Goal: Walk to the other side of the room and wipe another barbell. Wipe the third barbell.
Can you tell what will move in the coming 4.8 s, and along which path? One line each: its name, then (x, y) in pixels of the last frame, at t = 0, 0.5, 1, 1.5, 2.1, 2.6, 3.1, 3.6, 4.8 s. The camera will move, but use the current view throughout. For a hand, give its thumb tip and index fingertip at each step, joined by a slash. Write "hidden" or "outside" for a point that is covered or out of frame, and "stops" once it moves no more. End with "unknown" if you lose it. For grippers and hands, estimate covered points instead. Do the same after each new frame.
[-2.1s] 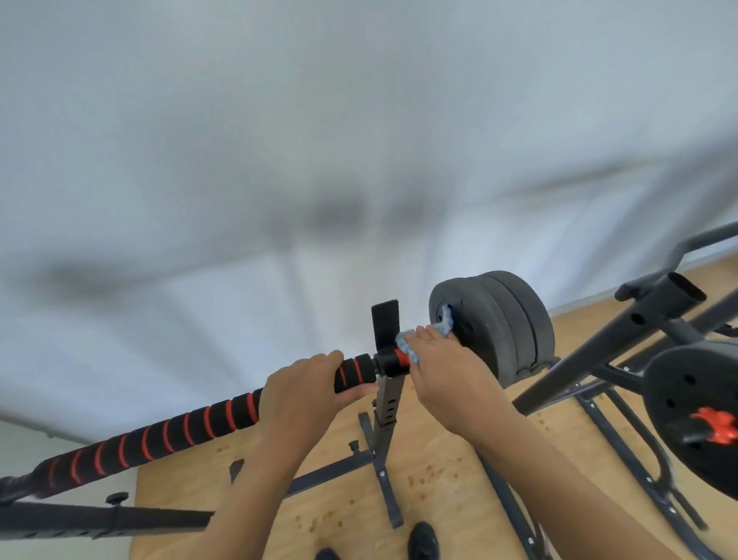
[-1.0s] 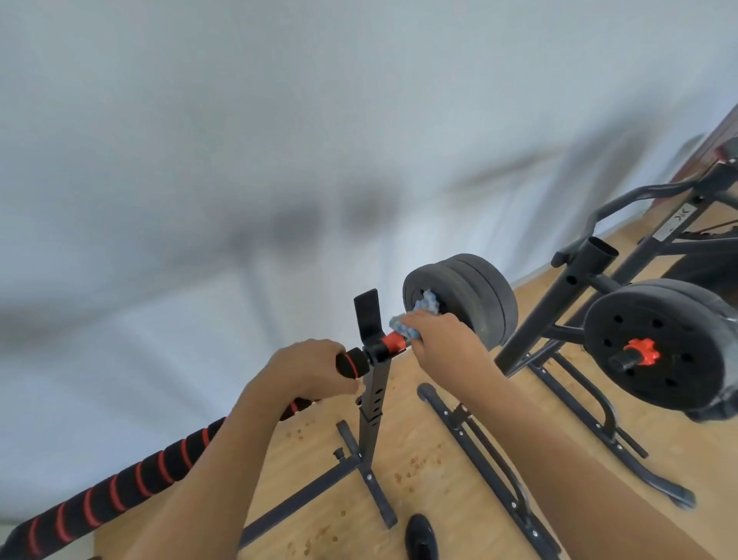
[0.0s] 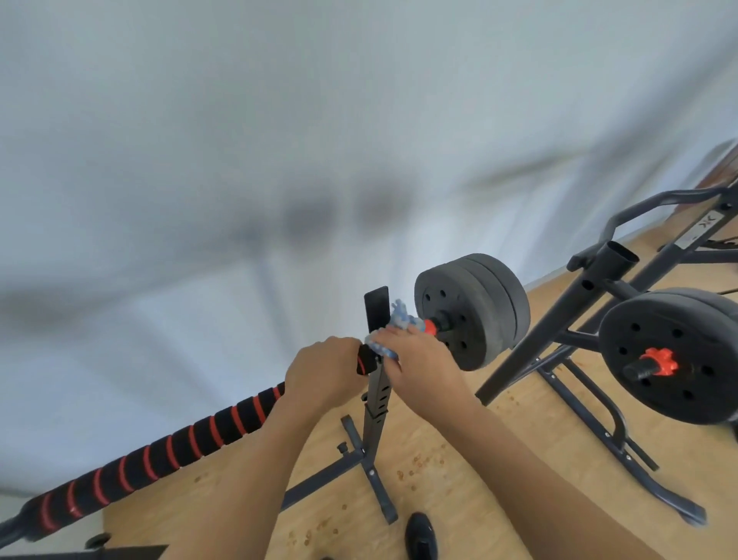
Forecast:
blue and white cleaning cloth: (395, 327) (425, 316) (421, 314) (424, 318) (424, 316) (419, 317) (404, 325) (393, 331) outside
left hand: (358, 364)/(355, 364) (365, 369)/(358, 353) (365, 363)/(356, 361) (360, 369)/(357, 359) (358, 371)/(351, 366) (357, 362)/(351, 357) (359, 360)/(358, 347) (357, 357)/(353, 353) outside
right hand: (390, 347)/(375, 333) (424, 342)/(407, 310) (427, 346)/(397, 323) (416, 351)/(393, 314) (428, 344)/(408, 314) (423, 341)/(399, 323) (404, 344)/(383, 334) (383, 353)/(367, 340) outside

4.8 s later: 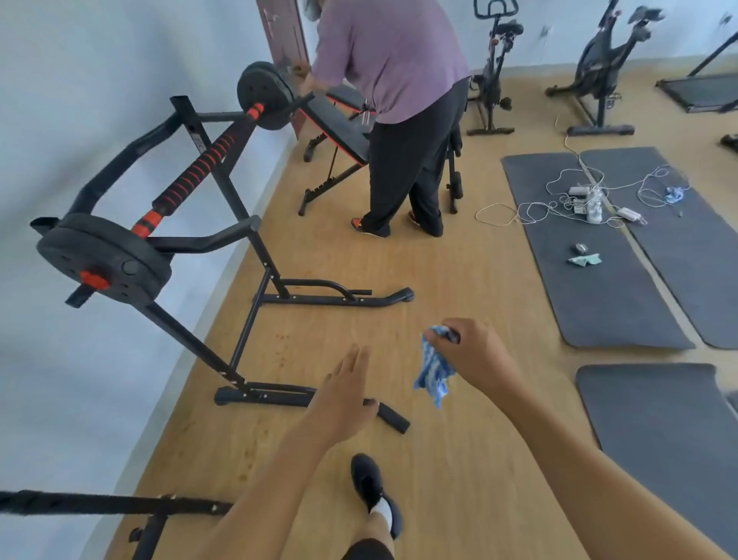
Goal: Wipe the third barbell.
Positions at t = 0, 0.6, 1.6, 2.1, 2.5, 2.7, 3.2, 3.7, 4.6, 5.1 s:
blue and white cleaning cloth: (436, 365) (417, 229) (276, 157) (219, 142) (198, 151) (198, 142) (185, 131) (189, 155) (184, 156) (181, 171)
left hand: (378, 395)/(371, 342) (406, 221)/(402, 214) (256, 150)/(263, 158) (201, 147)/(210, 154) (209, 165)/(200, 170) (215, 165)/(200, 156) (175, 143)/(167, 138) (186, 160)/(183, 162) (166, 162)/(172, 163) (173, 177)/(162, 178)
right hand: (429, 332)/(457, 349) (422, 206)/(421, 218) (276, 147)/(274, 166) (202, 121)/(202, 141) (181, 134)/(184, 138) (163, 121)/(172, 124) (174, 116)/(131, 110) (171, 140)/(173, 149) (169, 145)/(158, 148) (170, 154)/(165, 154)

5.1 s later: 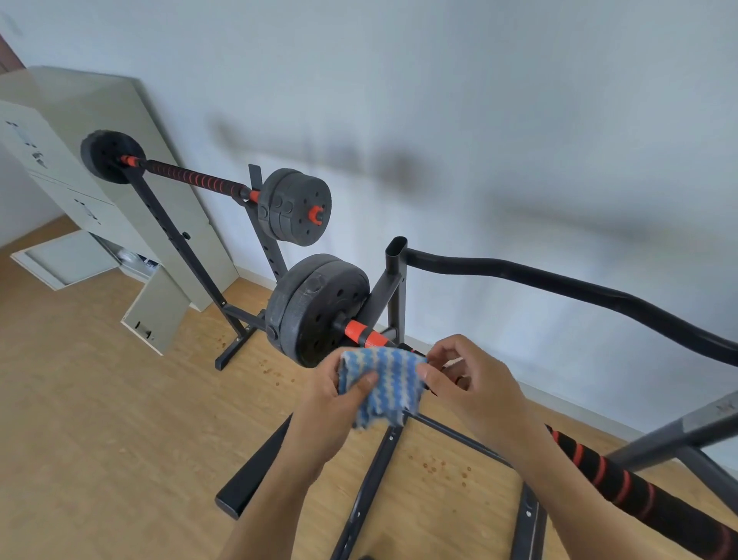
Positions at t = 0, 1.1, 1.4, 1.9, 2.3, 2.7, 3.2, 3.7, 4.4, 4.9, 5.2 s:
blue and white cleaning cloth: (384, 383) (379, 331) (359, 314) (387, 315) (381, 294) (393, 295) (390, 287) (377, 304) (434, 376) (436, 325) (435, 324)
black and red barbell with two plates per side: (525, 430) (539, 447) (533, 434) (542, 409) (557, 404) (550, 393) (553, 376) (550, 381) (534, 381) (516, 377) (519, 369)
left hand: (372, 371)/(373, 356) (385, 358)/(404, 336) (350, 337)/(371, 310) (390, 347)/(409, 315) (381, 310)/(392, 290) (396, 320)/(406, 293) (398, 316)/(409, 288) (384, 331)/(392, 332) (410, 346)/(422, 346) (408, 349)/(409, 328) (416, 338)/(408, 323)
right hand: (419, 367)/(429, 358) (451, 402)/(447, 369) (453, 405)/(450, 389) (457, 389)/(456, 373) (475, 370)/(478, 353) (469, 374)/(474, 365) (485, 367)/(492, 356) (476, 372)/(490, 361) (420, 361)/(433, 362) (437, 328)/(421, 326) (424, 321)/(422, 316)

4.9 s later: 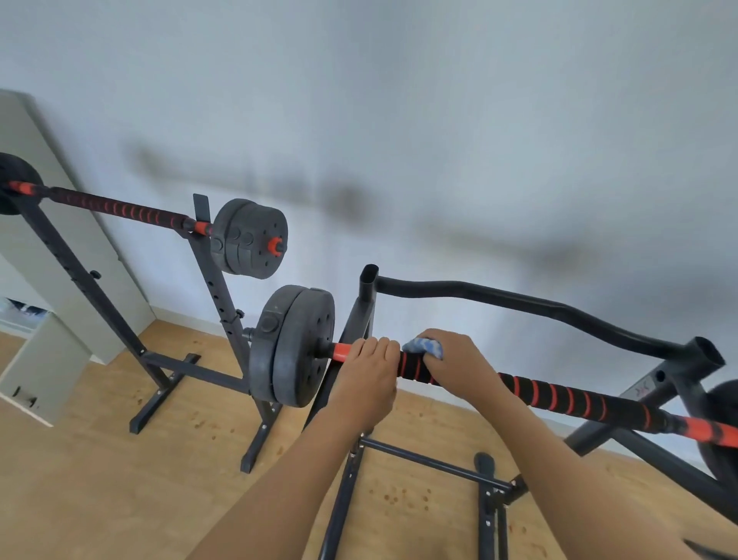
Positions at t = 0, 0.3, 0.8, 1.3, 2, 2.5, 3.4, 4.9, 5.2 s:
blue and white cleaning cloth: (423, 346) (421, 346) (421, 335) (420, 330) (421, 318) (419, 311) (420, 309) (437, 318) (441, 319)
black and red barbell with two plates per side: (502, 387) (502, 379) (507, 372) (505, 364) (510, 350) (509, 345) (515, 341) (516, 355) (515, 356)
left hand: (396, 374)/(395, 353) (401, 362)/(392, 348) (396, 351)/(391, 348) (398, 356)/(394, 348) (412, 347)/(404, 331) (409, 328)/(400, 324) (407, 320)/(399, 321) (407, 338)/(406, 337) (410, 341)/(408, 340)
right hand: (425, 349)/(408, 350) (411, 344)/(407, 339) (416, 340)/(407, 334) (420, 336)/(409, 330) (420, 324)/(410, 316) (431, 308)/(416, 306) (415, 310)/(413, 303) (424, 322)/(434, 322) (426, 327)/(439, 326)

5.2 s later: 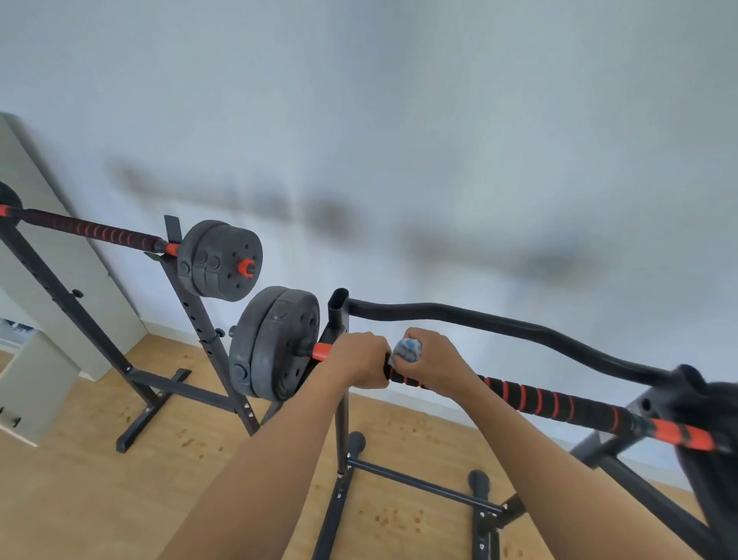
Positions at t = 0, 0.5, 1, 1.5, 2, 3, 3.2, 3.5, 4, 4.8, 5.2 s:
blue and white cleaning cloth: (407, 349) (402, 361) (397, 368) (397, 378) (395, 384) (413, 380) (414, 398) (414, 403) (411, 391) (416, 382) (410, 384)
black and red barbell with two plates per side: (484, 389) (486, 403) (484, 413) (485, 424) (479, 433) (484, 454) (485, 450) (481, 444) (485, 435) (479, 423) (476, 417)
left hand: (378, 371)/(376, 369) (387, 401)/(381, 357) (378, 390)/(371, 385) (372, 393)/(367, 395) (366, 405)/(355, 410) (377, 432)/(380, 404) (380, 423)/(376, 414) (382, 424)/(376, 414) (387, 410)/(380, 410) (397, 409)/(387, 399) (390, 406)/(384, 403)
right hand: (391, 358)/(405, 356) (389, 369)/(400, 368) (384, 377)/(396, 378) (382, 382)/(394, 387) (381, 389)/(388, 390) (407, 381)/(410, 389) (414, 400)/(404, 411) (407, 404)/(399, 408) (414, 392)/(402, 397) (418, 384)/(407, 392) (418, 387)/(403, 385)

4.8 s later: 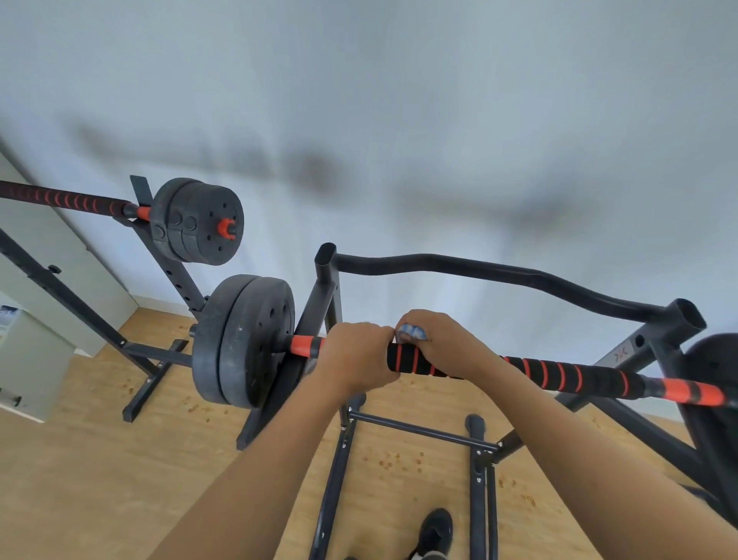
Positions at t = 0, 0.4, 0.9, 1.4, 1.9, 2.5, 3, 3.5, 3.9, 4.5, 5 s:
blue and white cleaning cloth: (412, 333) (405, 335) (406, 320) (408, 313) (408, 310) (409, 300) (412, 294) (414, 296) (446, 269) (444, 289) (438, 292)
black and red barbell with two plates per side: (476, 367) (473, 362) (475, 349) (476, 340) (473, 334) (474, 325) (483, 324) (483, 321) (486, 326) (480, 318) (474, 319)
left hand: (393, 360)/(383, 351) (386, 358)/(380, 355) (381, 339)/(376, 342) (389, 332)/(382, 332) (392, 334)/(381, 329) (386, 316)/(379, 319) (384, 318)/(385, 313) (395, 326)/(389, 317) (396, 326)/(392, 317) (397, 325)/(390, 320) (396, 323)/(388, 312)
right hand: (413, 334)/(403, 343) (413, 337)/(398, 336) (413, 323)/(407, 333) (413, 318)/(401, 318) (419, 315)/(401, 314) (417, 304)/(403, 305) (413, 298)/(410, 303) (419, 301)/(407, 294) (432, 270)/(418, 277) (427, 296)/(429, 300) (425, 299)/(435, 302)

